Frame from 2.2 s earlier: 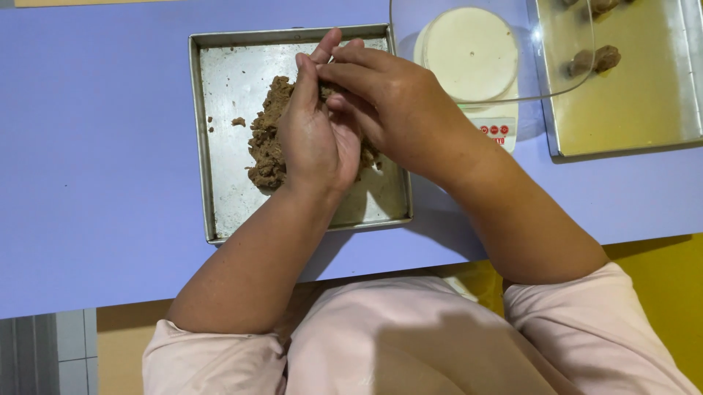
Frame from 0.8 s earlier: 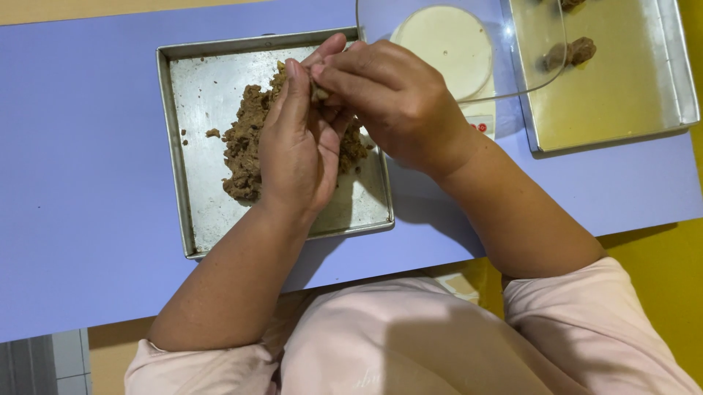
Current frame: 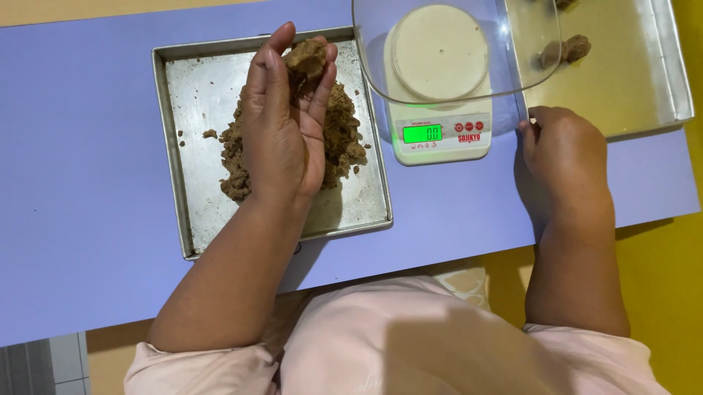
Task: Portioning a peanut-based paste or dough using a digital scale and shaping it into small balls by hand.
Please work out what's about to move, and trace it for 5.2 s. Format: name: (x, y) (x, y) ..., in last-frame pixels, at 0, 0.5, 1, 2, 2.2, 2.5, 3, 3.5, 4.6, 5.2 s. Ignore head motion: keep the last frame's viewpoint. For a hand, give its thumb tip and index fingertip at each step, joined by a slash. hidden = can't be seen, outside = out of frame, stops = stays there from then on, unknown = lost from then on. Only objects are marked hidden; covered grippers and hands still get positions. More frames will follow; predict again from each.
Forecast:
brown dough ball: (306, 59) (306, 56) (325, 67) (346, 76) (341, 74) (355, 75) (355, 81) (302, 52) (359, 79) (364, 87)
greased yellowish metal tray: (599, 57) (579, 83) (569, 93) stops
left hand: (269, 57)/(289, 33) (275, 60)/(287, 33) (290, 67)/(315, 46) (330, 81)/(335, 56) (327, 80)/(329, 58) (338, 84)/(332, 63) (338, 78)/(342, 51) (280, 61)/(278, 49) (339, 87)/(343, 58) (342, 90)/(353, 70)
right hand: (525, 125)/(535, 132) (507, 162)/(508, 160) (394, 95)/(362, 63) (361, 83)/(346, 65) (345, 110)/(339, 58) (362, 94)/(366, 50) (373, 71)/(370, 62) (338, 151)/(329, 144) (363, 100)/(370, 56) (362, 101)/(367, 70)

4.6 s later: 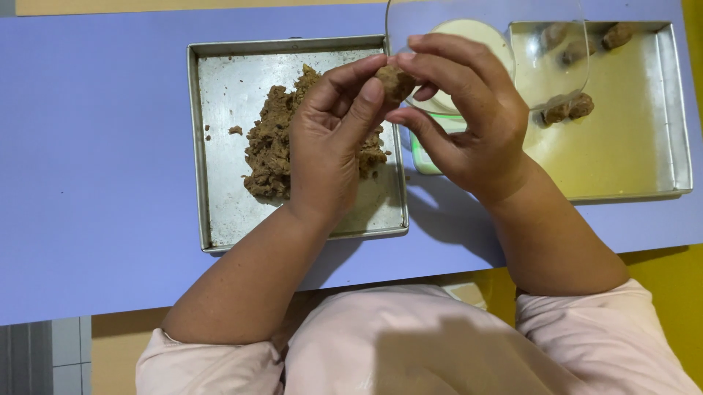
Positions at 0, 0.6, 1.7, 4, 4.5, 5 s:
brown dough ball: (394, 83) (398, 91) (398, 96) (480, 78) stops
left hand: (376, 90)/(381, 63) (379, 92)/(389, 75) (389, 95)/(396, 74) (348, 85)/(342, 59) (349, 85)/(344, 59) (333, 78)/(349, 55)
right hand: (398, 104)/(410, 62) (396, 104)/(406, 75) (396, 115)/(397, 77) outside/(573, 32) unknown

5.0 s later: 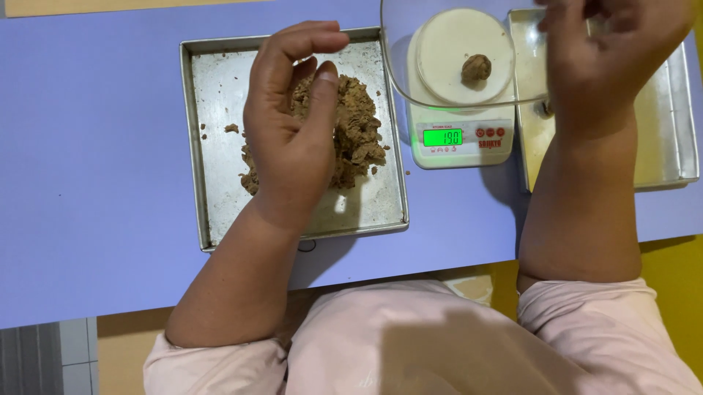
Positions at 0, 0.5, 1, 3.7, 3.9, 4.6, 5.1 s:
left hand: (325, 73)/(340, 48) (337, 79)/(341, 55) (343, 80)/(345, 55) (283, 134)/(314, 129) (291, 131)/(317, 131) (445, 119)/(450, 47) (429, 83)/(413, 69)

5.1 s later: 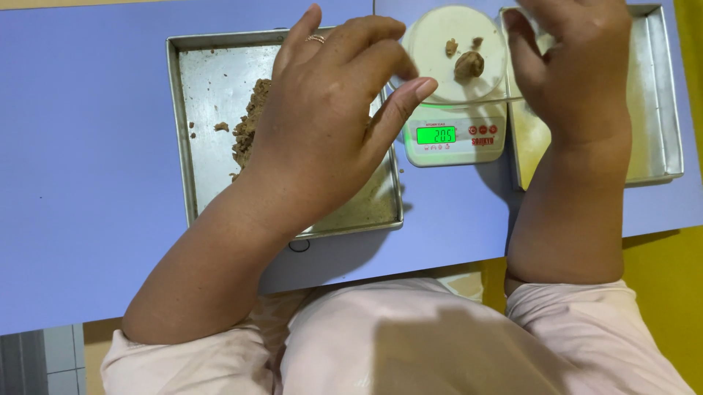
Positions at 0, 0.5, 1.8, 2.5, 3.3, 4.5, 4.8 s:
brown dough ball: (469, 66) (469, 66) (466, 75) (453, 78) (420, 86) (411, 95) (435, 115)
small dark dough crumb: (477, 43) (496, 53) hidden hidden hidden hidden hidden
left hand: (425, 80)/(408, 65) (394, 66)/(391, 53) (402, 76)/(397, 63) (407, 76)/(398, 61) (429, 87)/(428, 53) (399, 97)/(403, 78) (381, 108)/(383, 91)
right hand: (519, 10)/(527, 21) outside/(579, 30) (474, 68)/(473, 58) (465, 46)/(453, 48) (448, 94)/(498, 49) (414, 105)/(418, 76) (391, 124)/(391, 91)

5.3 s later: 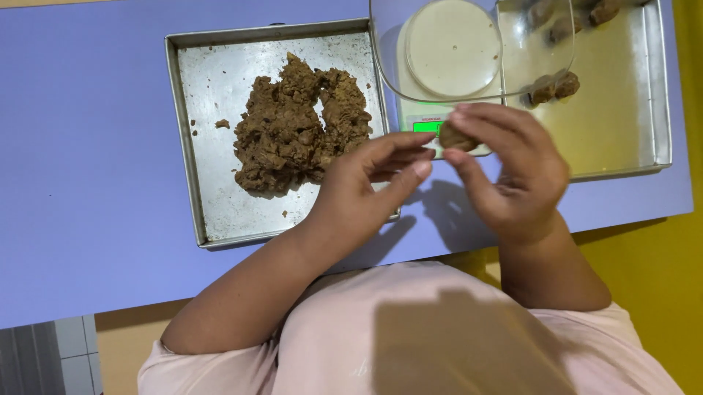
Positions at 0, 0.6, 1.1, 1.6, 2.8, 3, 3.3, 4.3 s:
brown dough ball: (457, 135) (572, 153) stops
crumbly handful of brown dough: hidden hidden hidden hidden (335, 149) (329, 144) (301, 120) (302, 141)
left hand: (422, 171)/(427, 137) (399, 199)/(385, 164) (395, 199)/(387, 158) (395, 169)/(390, 153) (298, 86)/(295, 53) (288, 85)/(297, 49) (261, 81)/(301, 63) (264, 80)/(301, 109)
right hand: (453, 145)/(469, 113) (503, 138)/(505, 126) (491, 133)/(491, 121) (439, 145)/(431, 134) (359, 151)/(344, 123) (357, 160)/(337, 124) (319, 150)/(301, 98) (322, 153)/(299, 134)

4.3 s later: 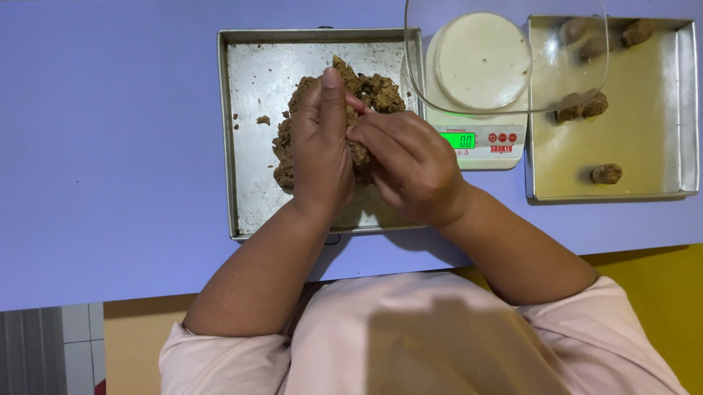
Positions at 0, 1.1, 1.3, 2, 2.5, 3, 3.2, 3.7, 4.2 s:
rough brown dough piece: hidden (390, 97) (388, 97) (414, 111) (404, 125) (401, 142) (392, 149) (587, 22) (538, 24)
crumbly handful of brown dough: (356, 140) (343, 113) (338, 111) (343, 117) (327, 121) (328, 117) (328, 118) (332, 123) (345, 130)
left hand: (329, 79)/(356, 110) (390, 115)/(383, 84) (382, 107)/(371, 91) (387, 111)/(383, 114) (350, 77)/(343, 81) (349, 79)/(343, 82) (348, 79)/(341, 81) (355, 85)/(350, 87) (371, 99)/(367, 98)
right hand: (374, 153)/(354, 133) (405, 101)/(394, 78) (399, 114)/(389, 75) (398, 117)/(397, 98) (401, 120)/(380, 108) (371, 157)/(373, 147) (375, 154)/(365, 156) outside/(556, 24) (532, 38)/(511, 20)

